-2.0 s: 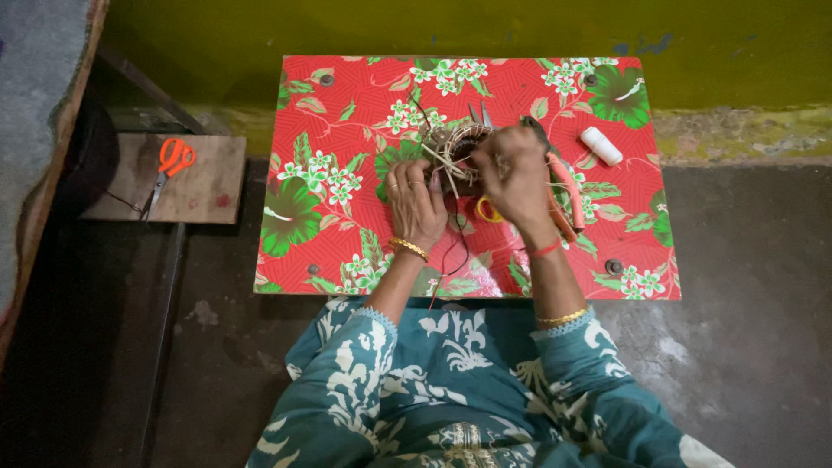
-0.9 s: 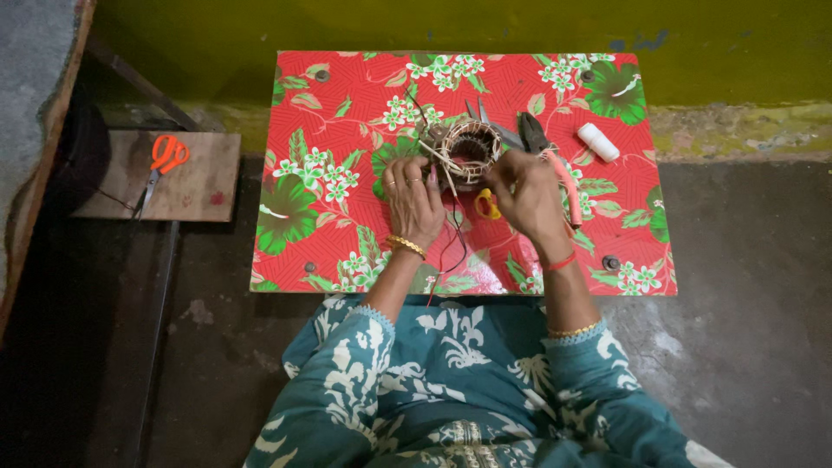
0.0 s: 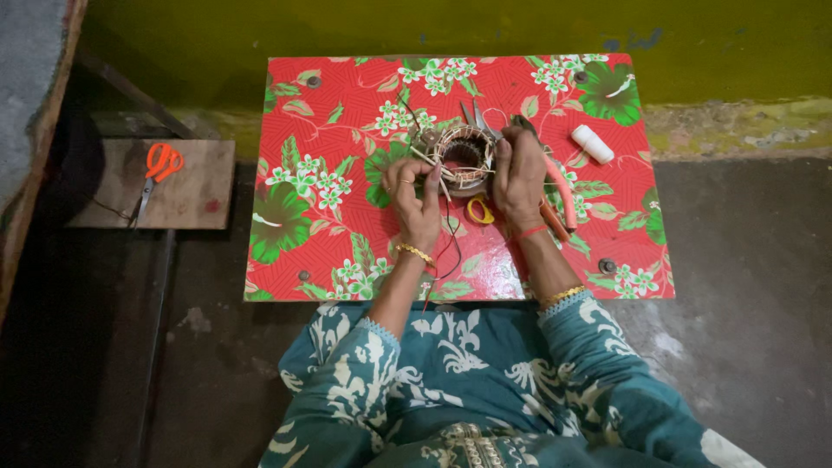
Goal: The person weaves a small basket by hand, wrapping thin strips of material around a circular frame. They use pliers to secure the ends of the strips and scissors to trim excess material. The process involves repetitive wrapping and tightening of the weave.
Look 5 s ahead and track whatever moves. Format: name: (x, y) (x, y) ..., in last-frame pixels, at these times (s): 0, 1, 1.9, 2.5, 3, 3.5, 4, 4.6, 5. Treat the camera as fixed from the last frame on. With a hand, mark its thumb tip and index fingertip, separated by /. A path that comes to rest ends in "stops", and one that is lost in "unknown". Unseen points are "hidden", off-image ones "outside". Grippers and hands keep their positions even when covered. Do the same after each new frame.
thin beige string: (439, 170) (440, 172) (435, 164) (426, 159) (403, 169) (417, 170) (409, 167) (384, 169) (413, 174)
left hand: (439, 169)/(429, 173) (438, 173)/(427, 176) (427, 161)/(425, 164) (416, 141)/(412, 143) (381, 148)/(376, 145) (409, 178)/(410, 161) (414, 181)/(412, 176) (351, 167)/(344, 168) (409, 182)/(397, 167)
right hand: (505, 141)/(507, 135) (503, 139)/(506, 137) (502, 139)/(503, 140) (501, 132)/(504, 133) (507, 127)/(497, 133) stops

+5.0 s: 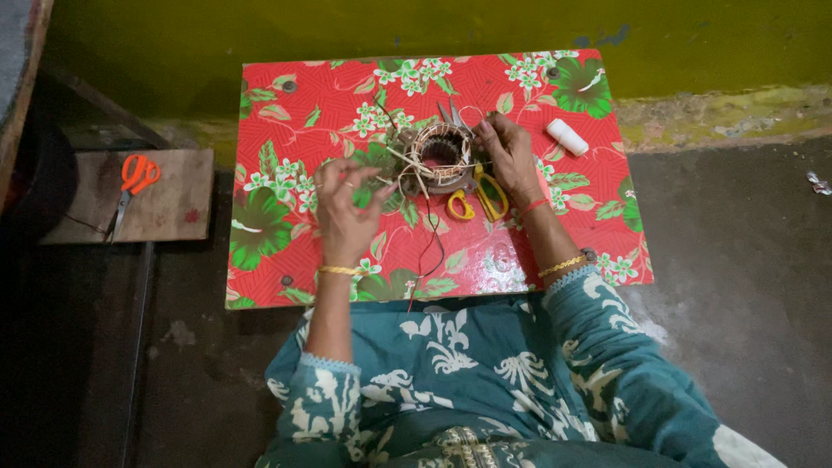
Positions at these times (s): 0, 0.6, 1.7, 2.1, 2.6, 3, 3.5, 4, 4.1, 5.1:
thin beige string: (393, 179) (401, 175) (398, 178) (405, 174) (410, 173) (413, 173) (410, 179) (361, 185) (362, 185) (405, 179)
left hand: (389, 188)/(376, 173) (407, 180)/(403, 167) (388, 183)/(394, 180) (410, 184)/(407, 175) (414, 180)/(407, 176) (411, 178)/(406, 176) (398, 179)/(392, 181) (295, 198)/(291, 197) (300, 197)/(296, 196) (414, 182)/(403, 172)
right hand: (486, 123)/(480, 136) (482, 126)/(482, 140) (492, 123)/(483, 136) (489, 121)/(481, 135) (484, 123)/(482, 138) (485, 125)/(483, 139) (500, 126)/(504, 125) (487, 162)/(488, 153) stops

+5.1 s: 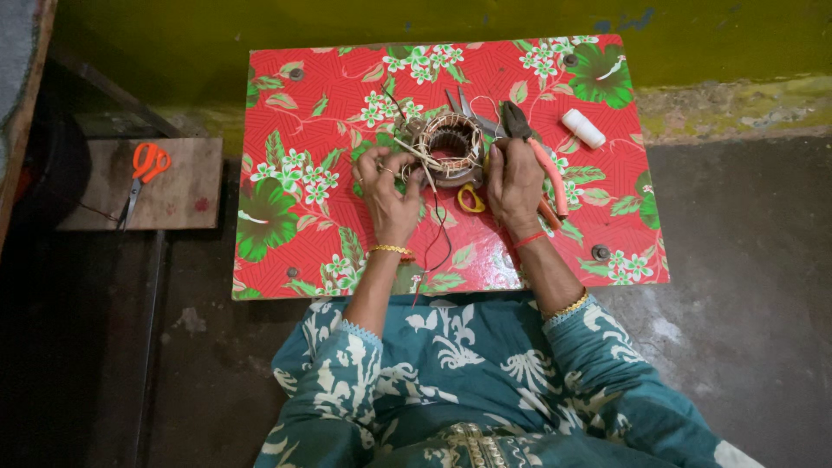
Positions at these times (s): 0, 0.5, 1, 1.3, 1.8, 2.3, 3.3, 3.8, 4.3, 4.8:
thin beige string: (411, 169) (416, 165) (416, 165) (411, 166) (401, 170) (377, 175) (346, 166) (404, 176) (417, 166) (416, 165)
left hand: (421, 171)/(409, 162) (419, 172)/(407, 169) (417, 171)/(406, 174) (406, 168)/(395, 174) (383, 178)/(371, 193) (320, 164)/(345, 171) (249, 168)/(272, 169) (394, 173)/(386, 165) (414, 179)/(408, 171) (404, 177)/(400, 172)

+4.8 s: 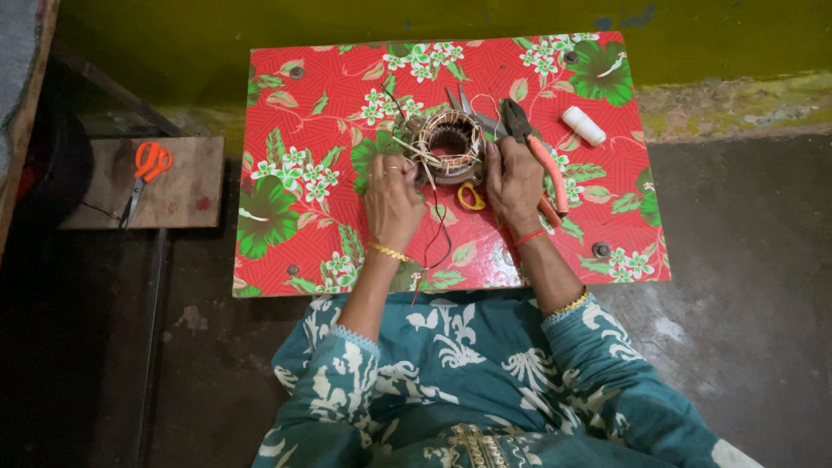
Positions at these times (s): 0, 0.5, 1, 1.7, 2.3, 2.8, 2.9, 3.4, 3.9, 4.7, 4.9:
thin beige string: (416, 162) (395, 170) (405, 163) (402, 167) (410, 162) (419, 159) (416, 160) (365, 172) (404, 169) (413, 164) (415, 164)
left hand: (404, 175)/(401, 170) (383, 178)/(367, 157) (406, 169)/(395, 186) (416, 179)/(413, 174) (416, 173)/(411, 166) (414, 169)/(410, 165) (409, 168)/(406, 168) (305, 181)/(304, 175) (409, 183)/(401, 180) (416, 177)/(411, 169) (418, 173)/(411, 170)

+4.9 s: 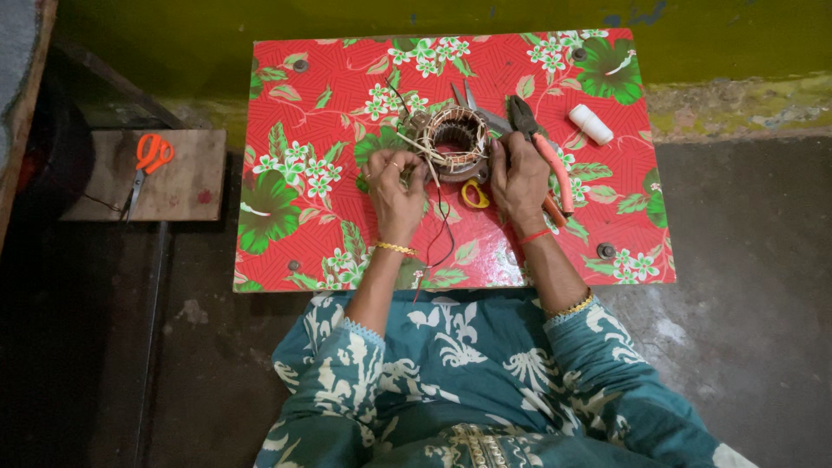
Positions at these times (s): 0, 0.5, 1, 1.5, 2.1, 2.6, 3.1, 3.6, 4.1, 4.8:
thin beige string: (420, 160) (398, 169) (338, 187) (415, 160) (421, 159) (422, 157) (394, 167) (385, 174) (392, 168) (398, 164)
left hand: (423, 169)/(416, 165) (373, 180)/(368, 185) (252, 195)/(264, 196) (411, 171)/(407, 165) (416, 171)/(414, 157) (418, 164)/(416, 164) (366, 171)/(367, 177) (358, 145)/(352, 143) (371, 123)/(368, 123) (386, 127)/(376, 135)
right hand: (495, 143)/(503, 150) (495, 141)/(503, 150) (496, 142)/(502, 148) (489, 148)/(499, 140) (492, 147)/(500, 142) (492, 147)/(501, 144) (498, 146)/(504, 144) (466, 147)/(479, 131) (445, 150)/(450, 120) (451, 142)/(458, 115)

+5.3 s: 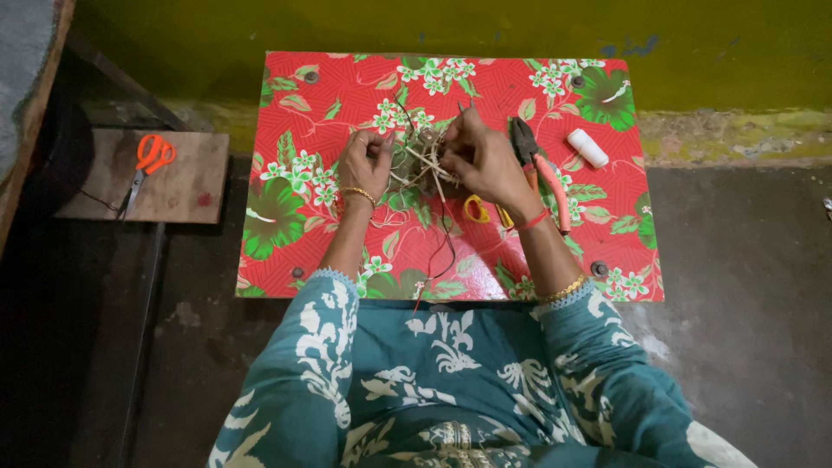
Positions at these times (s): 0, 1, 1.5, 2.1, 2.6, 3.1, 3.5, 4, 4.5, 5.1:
thin beige string: (406, 174) (413, 160) (414, 158) (444, 137) (467, 141) (497, 128) (450, 141) (489, 116) (457, 137) (529, 123)
left hand: (393, 139)/(380, 148) (391, 139)/(380, 146) (386, 135)/(371, 134) (427, 132)/(437, 116) (472, 105)/(477, 74) (444, 175)/(451, 163) (439, 138)/(450, 126) (445, 150)/(447, 128) (444, 130)/(454, 120) (465, 163)/(467, 151)
right hand: (449, 159)/(458, 141) (451, 136)/(462, 121) (462, 141)/(466, 133) (523, 98)/(480, 119) (444, 160)/(443, 160) (506, 110)/(496, 108) (439, 166)/(438, 145) (485, 105)/(480, 101) (471, 157)/(461, 134) (530, 96)/(523, 92)

